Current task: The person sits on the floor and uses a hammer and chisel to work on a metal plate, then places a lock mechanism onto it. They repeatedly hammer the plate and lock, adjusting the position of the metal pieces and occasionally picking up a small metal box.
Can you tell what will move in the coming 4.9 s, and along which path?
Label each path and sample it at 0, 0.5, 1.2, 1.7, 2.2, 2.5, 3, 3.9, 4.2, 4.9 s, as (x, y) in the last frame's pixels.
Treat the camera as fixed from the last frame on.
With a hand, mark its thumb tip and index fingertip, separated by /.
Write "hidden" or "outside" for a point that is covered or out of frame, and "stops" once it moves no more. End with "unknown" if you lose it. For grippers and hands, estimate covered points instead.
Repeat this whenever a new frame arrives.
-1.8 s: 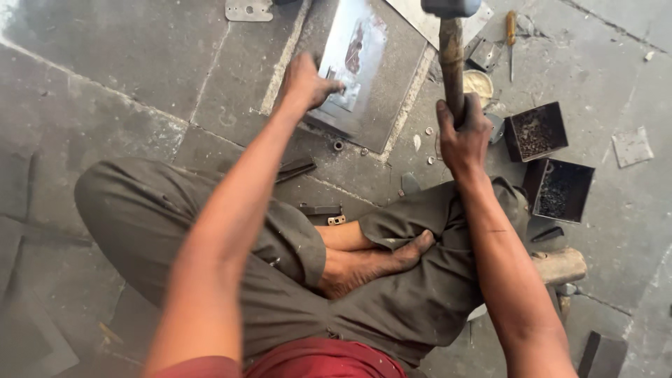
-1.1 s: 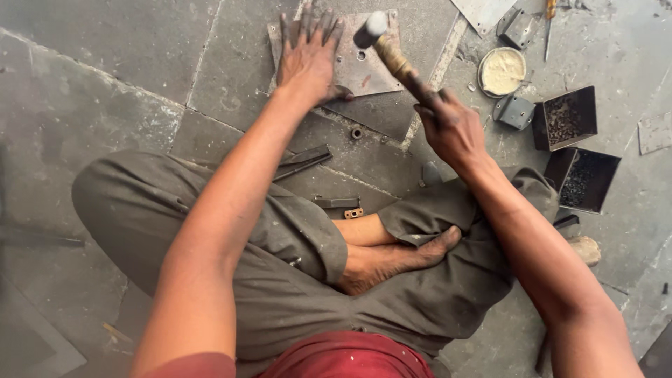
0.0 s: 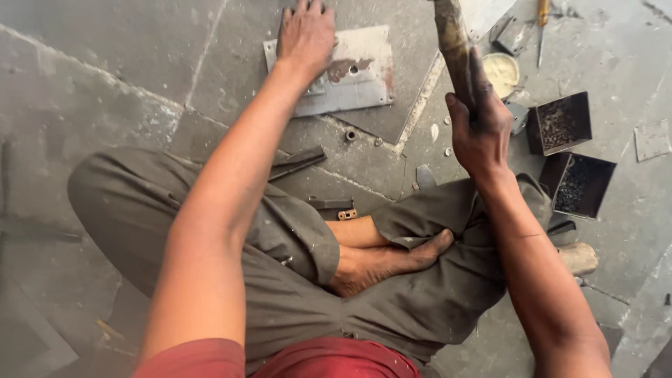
rectangular metal plate with keyhole: (332, 71) (332, 68) (339, 61) (320, 74) (385, 53) (409, 45) (351, 71) (346, 67) stops
hammer with wooden handle: (459, 63) (401, 87) (472, 139) (458, 156) (458, 156) (458, 156) (458, 156) (458, 156) (460, 162) (582, 99)
thin steel punch rod: (297, 168) (297, 168) (297, 168) (344, 148) (327, 114) (315, 88) (287, 31) (347, 43) (350, 47) (351, 59)
left hand: (335, 41)/(331, 21) (344, 105)/(343, 24) (285, 117)/(284, 113) (325, 155)/(333, 141) (326, 122)/(334, 106) (328, 67)/(319, 52) (293, 35)/(274, 23) (356, 63)/(351, 58) (359, 68)/(354, 64) (355, 70)/(355, 63)
right hand: (453, 99)/(478, 56) (416, 112)/(411, 74) (462, 152)/(469, 127) (362, 98)/(367, 21) (434, 46)/(439, 41) (441, 79)/(442, 63) (372, 107)/(379, 88) (397, 129)/(404, 108) (433, 170)/(437, 142) (495, 97)/(499, 92)

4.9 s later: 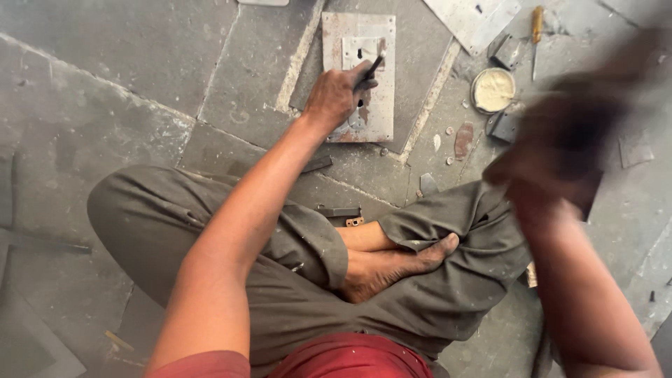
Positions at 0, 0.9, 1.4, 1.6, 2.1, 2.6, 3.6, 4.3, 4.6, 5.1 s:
rectangular metal plate with keyhole: (359, 78) (359, 78) (359, 78) (359, 78) (359, 78) (343, 90) (373, 79) (371, 83) (372, 90) (372, 92)
hammer with wooden handle: (588, 110) (431, 129) (408, 228) stops
thin steel punch rod: (371, 71) (363, 81) (364, 74) (351, 83) (342, 106) (284, 77) (318, 87) (312, 93) (306, 94) (306, 97)
gray square lock mechanism: (503, 127) (503, 127) (503, 127) (503, 127) (500, 117) (403, 53) (394, 4) (388, 23) (391, 30) (392, 37)
left hand: (370, 79)/(370, 72) (369, 85)/(370, 79) (369, 85)/(366, 75) (365, 81)/(363, 83) (359, 101)/(357, 104) (307, 90)/(292, 95) (348, 93)/(352, 106) (342, 98)/(346, 108) (338, 103)/(341, 111) (338, 108)/(342, 114)
right hand: (507, 108)/(511, 103) (427, 161)/(427, 122) (418, 162)/(423, 145) (491, 129)/(498, 102) (480, 132)/(499, 106) (388, 88)/(407, 47) (386, 93)/(404, 46) (383, 96)/(389, 51) (387, 101)/(390, 51) (388, 105)/(392, 56)

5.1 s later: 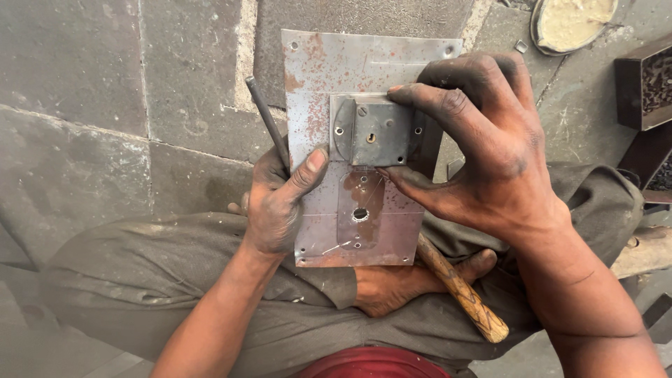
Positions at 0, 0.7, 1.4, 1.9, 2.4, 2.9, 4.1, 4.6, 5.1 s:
rectangular metal plate with keyhole: (363, 155) (365, 157) (358, 159) (314, 361) outside outside outside (293, 213) (306, 135)
thin steel punch rod: (269, 126) (281, 123) (269, 113) (253, 114) (271, 203) (277, 287) (275, 190) (238, 39) (251, 7)
gray square lock mechanism: (379, 132) (379, 134) (374, 120) (351, 131) (367, 303) hidden (371, 332) (461, 137) (455, 56)
left hand: (317, 155)/(330, 141) (325, 153)/(337, 138) (317, 143)/(334, 130) (303, 135)/(314, 110) (322, 232)/(344, 205) (260, 250)/(320, 267) (317, 227)/(327, 197) (266, 64)/(270, 52) (265, 39)/(251, 30)
right hand: (395, 164)/(399, 89) (399, 162)/(404, 90) (434, 145)/(488, 24) (491, 73)/(518, 11) (411, 223)/(379, 237) (431, 241)/(429, 206) (444, 252)/(400, 247) (410, 113)/(453, 56) (435, 52)/outside

